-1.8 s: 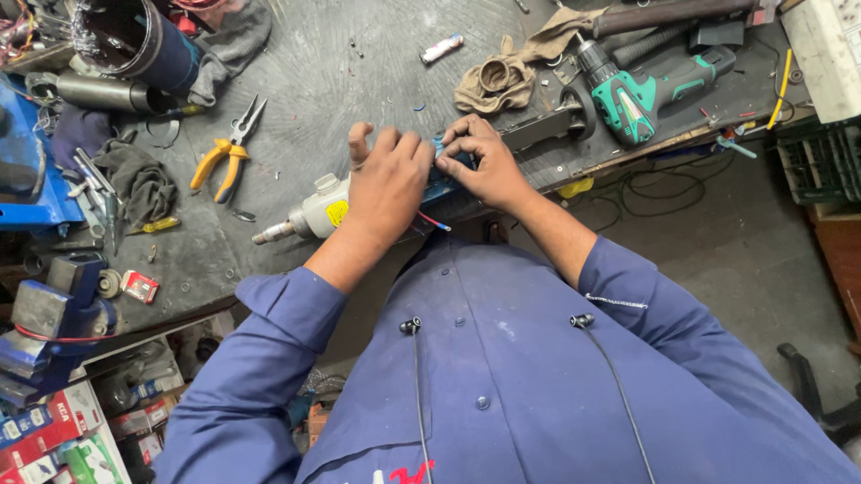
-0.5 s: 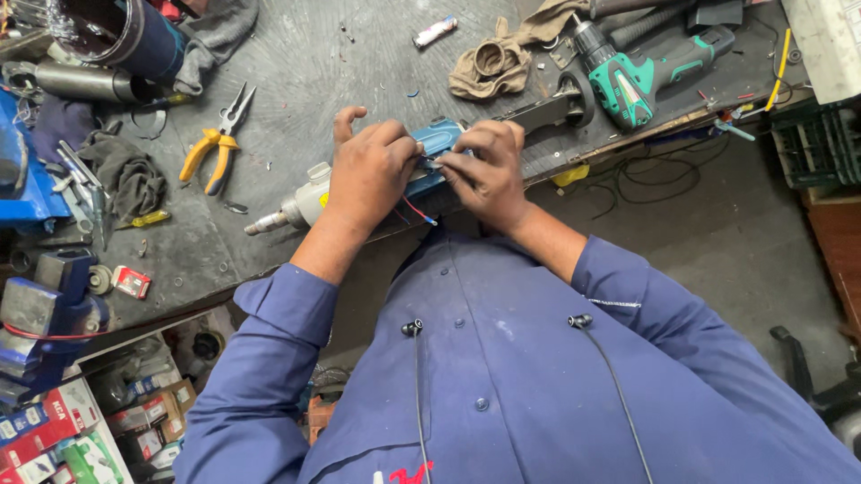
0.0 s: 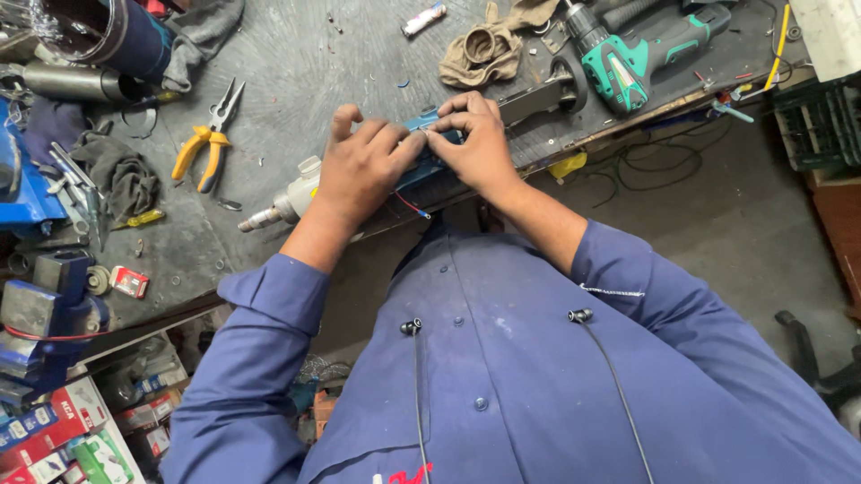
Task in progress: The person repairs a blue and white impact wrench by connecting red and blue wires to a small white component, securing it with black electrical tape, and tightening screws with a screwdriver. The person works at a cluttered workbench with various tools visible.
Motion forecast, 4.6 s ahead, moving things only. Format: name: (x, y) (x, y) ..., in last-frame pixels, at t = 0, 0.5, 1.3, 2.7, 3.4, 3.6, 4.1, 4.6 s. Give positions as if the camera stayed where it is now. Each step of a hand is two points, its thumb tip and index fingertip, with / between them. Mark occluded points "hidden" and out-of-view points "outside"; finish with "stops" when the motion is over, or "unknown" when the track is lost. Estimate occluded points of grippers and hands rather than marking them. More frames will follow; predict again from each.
blue and white impact wrench: (408, 157) (407, 155) (410, 155) (409, 153) (409, 159) (405, 161) (403, 171) (392, 175)
small white switch with red wires: (422, 136) (423, 144) (416, 139) (427, 135) (416, 156) (415, 155) (415, 159) (399, 160)
left hand: (403, 148)/(414, 138) (416, 142)/(419, 143) (418, 128)/(414, 141) (411, 144)/(415, 135) (400, 161)/(413, 159) (409, 166)/(413, 164) (404, 172)/(405, 157) (384, 204)/(375, 169)
right hand: (423, 131)/(428, 123) (437, 152)/(437, 139) (432, 153)/(427, 143) (435, 133)/(451, 121) (426, 174)/(431, 149) (421, 176)/(423, 154) (429, 172)/(426, 158) (460, 171)/(446, 168)

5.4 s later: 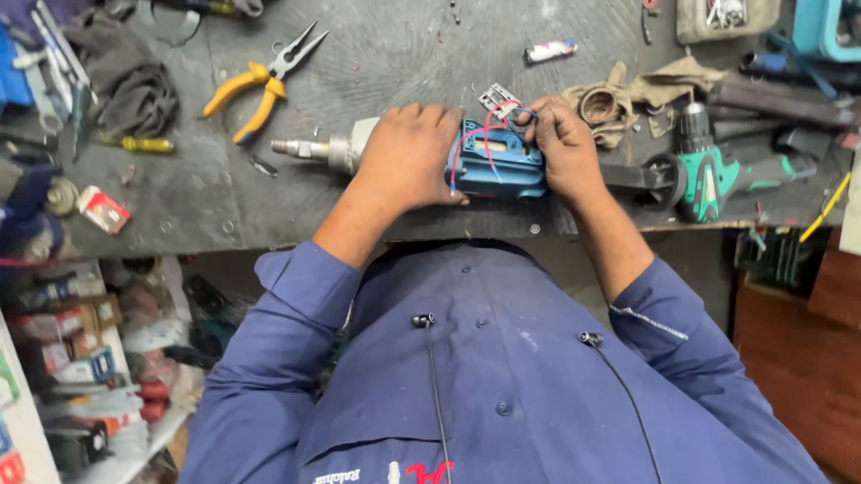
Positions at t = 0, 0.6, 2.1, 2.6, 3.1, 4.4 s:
blue and white impact wrench: (464, 159) (471, 163) (457, 192) stops
small white switch with red wires: (499, 102) (495, 116) (469, 210) (473, 205) (478, 209) (480, 196)
left hand: (458, 202)/(456, 113) (466, 174)/(464, 137) (462, 226)/(468, 200) (466, 226)/(472, 195) (467, 228)/(472, 198) (478, 224)/(473, 161)
right hand: (537, 113)/(530, 136) (531, 142)/(547, 110) (530, 231)/(539, 182) (487, 238)/(493, 182) (491, 231)/(494, 191) (499, 205)/(498, 191)

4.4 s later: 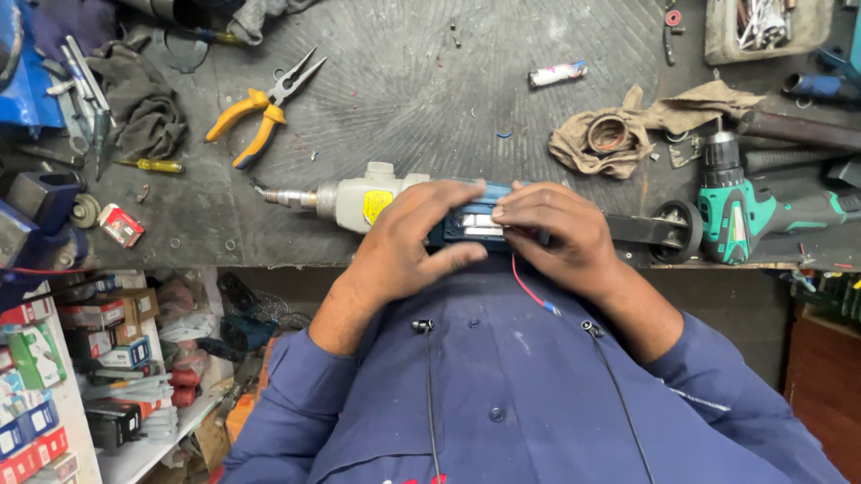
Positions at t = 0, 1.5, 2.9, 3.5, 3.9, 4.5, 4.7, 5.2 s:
blue and white impact wrench: (457, 215) (468, 199) (465, 195) (468, 196) (408, 195) (423, 194) (446, 187) (463, 192)
small white switch with red wires: (482, 222) (517, 177) (524, 123) (493, 185) (438, 182) (452, 162) (472, 145) (470, 160)
left hand: (477, 253)/(470, 188) (524, 190)/(540, 155) (490, 176)/(487, 159) (496, 145)/(506, 134) (441, 128)/(439, 114) (475, 165)/(479, 103) (476, 160)/(475, 128) (465, 169)/(498, 141)
right hand: (502, 231)/(500, 218) (539, 190)/(524, 184) (538, 166)/(532, 160) (537, 194)/(526, 175) (492, 196)/(478, 176) (500, 190)/(484, 160) (537, 171)/(512, 144) (581, 167)/(561, 141)

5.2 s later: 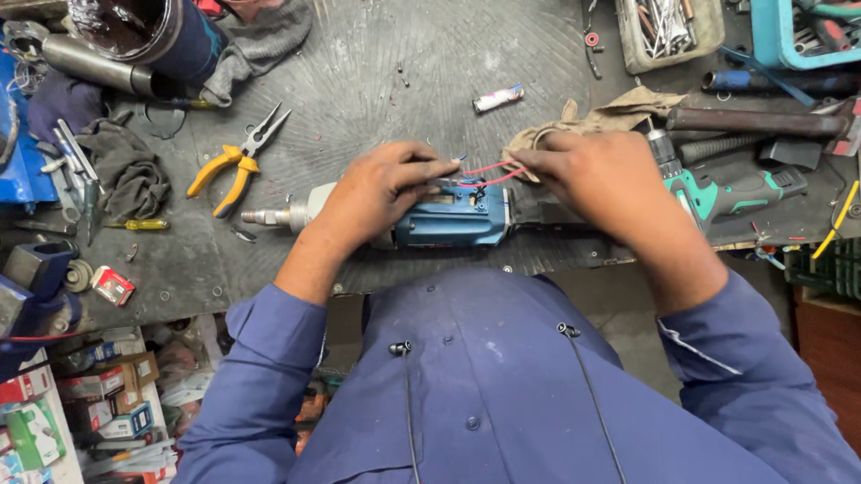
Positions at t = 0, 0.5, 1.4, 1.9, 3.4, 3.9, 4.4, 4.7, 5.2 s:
blue and white impact wrench: (433, 215) (428, 215) (425, 241) (431, 244) (438, 229) (439, 229) (436, 234) stops
small white switch with red wires: (437, 186) (441, 203) (448, 255) (458, 267) (465, 237) (455, 235) (453, 240) (453, 236) (445, 236)
small dark screw: (406, 83) (406, 83) (406, 83) (406, 83) (406, 83) (406, 83) (406, 83) (406, 83) (410, 146)
left hand: (433, 193)/(458, 165) (435, 215)/(459, 188) (447, 274)/(433, 199) (445, 290)/(459, 237) (452, 252)/(457, 228) (444, 249)/(449, 216) (440, 253)/(445, 221) (433, 237)/(436, 217) (419, 84)/(413, 79)
right hand: (540, 179)/(518, 157) (480, 241)/(452, 218) (464, 277)/(453, 243) (474, 287)/(469, 259) (479, 251)/(486, 221) (469, 248)/(477, 223) (461, 255)/(463, 222) (451, 252)/(456, 223) (446, 250)/(451, 222)

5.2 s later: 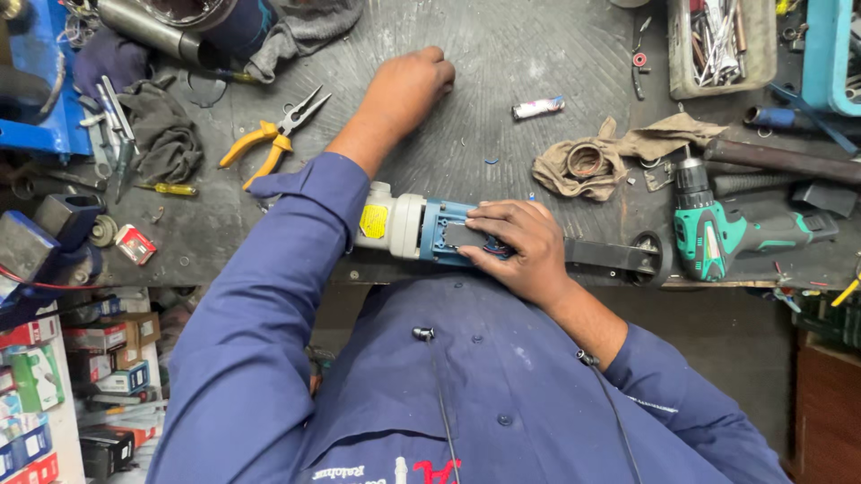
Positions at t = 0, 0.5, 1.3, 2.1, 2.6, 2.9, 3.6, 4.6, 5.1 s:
small dark screw: (445, 143) (440, 209) (439, 234) (446, 234) (449, 231) (453, 236) (448, 235) hidden hidden
small dark screw: (444, 66) (444, 66) (444, 66) (444, 66) (444, 66) (444, 66) (444, 66) (444, 66) (461, 146)
left hand: (457, 82)/(451, 77) (438, 213)/(436, 201) (430, 244)/(434, 230) (437, 246)/(432, 232) (436, 247)/(444, 231) (447, 248)/(449, 227) (439, 250)/(444, 234) (429, 163)/(427, 147) (453, 53)/(449, 48)

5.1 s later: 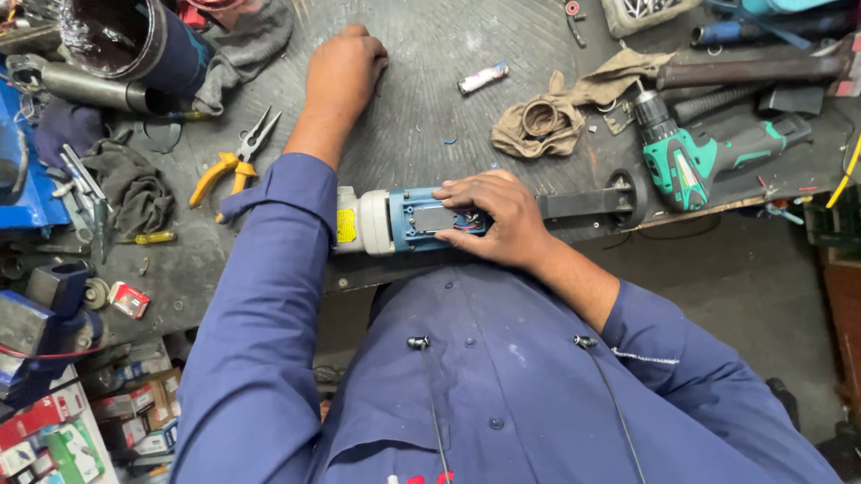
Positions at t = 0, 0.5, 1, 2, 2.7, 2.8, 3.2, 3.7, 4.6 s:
small white switch with red wires: (433, 219) (447, 220) (451, 221) (450, 227) stops
small dark screw: (415, 133) (450, 210) (453, 214) (459, 222) stops
left hand: (396, 49)/(391, 45) (441, 231)/(442, 220) (448, 232)/(443, 219) (451, 235)/(452, 219) (458, 237)/(457, 223) (454, 236)/(455, 219) (452, 237)/(457, 219) (452, 240)/(451, 221) (451, 237)/(446, 223)

